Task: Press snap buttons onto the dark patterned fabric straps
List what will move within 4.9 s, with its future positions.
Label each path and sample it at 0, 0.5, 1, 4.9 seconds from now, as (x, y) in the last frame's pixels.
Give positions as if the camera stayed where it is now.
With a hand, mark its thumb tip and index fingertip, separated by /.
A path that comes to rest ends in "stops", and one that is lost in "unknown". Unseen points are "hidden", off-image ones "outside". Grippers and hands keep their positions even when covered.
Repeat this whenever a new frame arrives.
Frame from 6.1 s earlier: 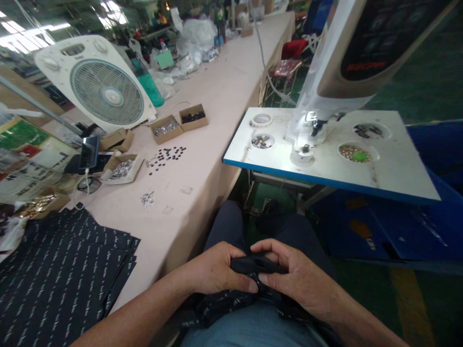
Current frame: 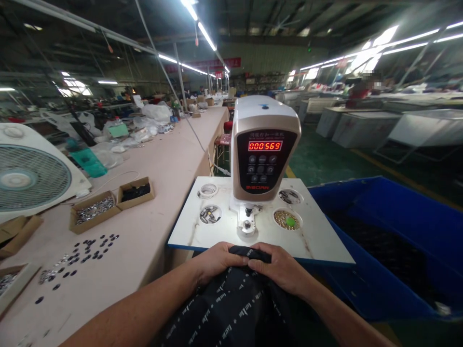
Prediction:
dark patterned fabric piece: (235, 301) (234, 280) (238, 267) hidden
left hand: (251, 262)/(249, 263) (253, 240)/(251, 241) (250, 221)/(248, 222) unknown
right hand: (248, 260)/(246, 259) (252, 230)/(249, 226) (251, 214)/(250, 217) outside

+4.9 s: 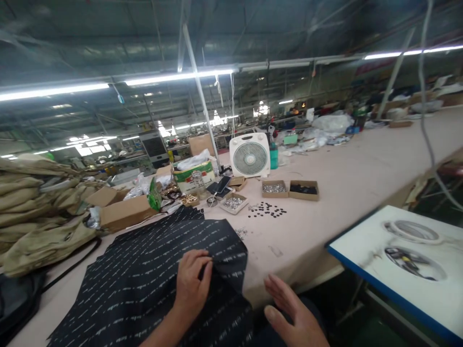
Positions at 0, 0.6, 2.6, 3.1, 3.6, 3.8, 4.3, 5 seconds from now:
dark patterned fabric piece: (174, 284) (252, 328) (307, 298) (305, 304) (302, 311) outside outside outside
small silver snap part: hidden hidden hidden (251, 216) (254, 220) (280, 264) outside outside
left hand: (208, 265)/(211, 263) (244, 281)/(255, 263) (299, 331)/(295, 333) unknown
right hand: (258, 298)/(258, 271) (304, 295)/(295, 284) (272, 245)/(270, 242) (251, 216)/(250, 219) (256, 219)/(255, 223) (280, 262)/(283, 264) outside outside

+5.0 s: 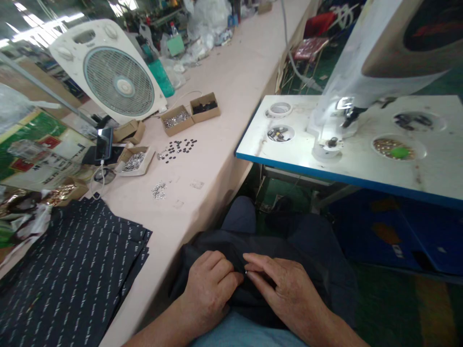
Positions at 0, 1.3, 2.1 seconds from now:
dark patterned fabric piece: (246, 280) (232, 281) (232, 284)
left hand: (230, 279)/(241, 279) (248, 288)/(241, 282) (247, 286)/(240, 283)
right hand: (252, 271)/(241, 258) (257, 276)/(237, 243) (259, 275)/(242, 243)

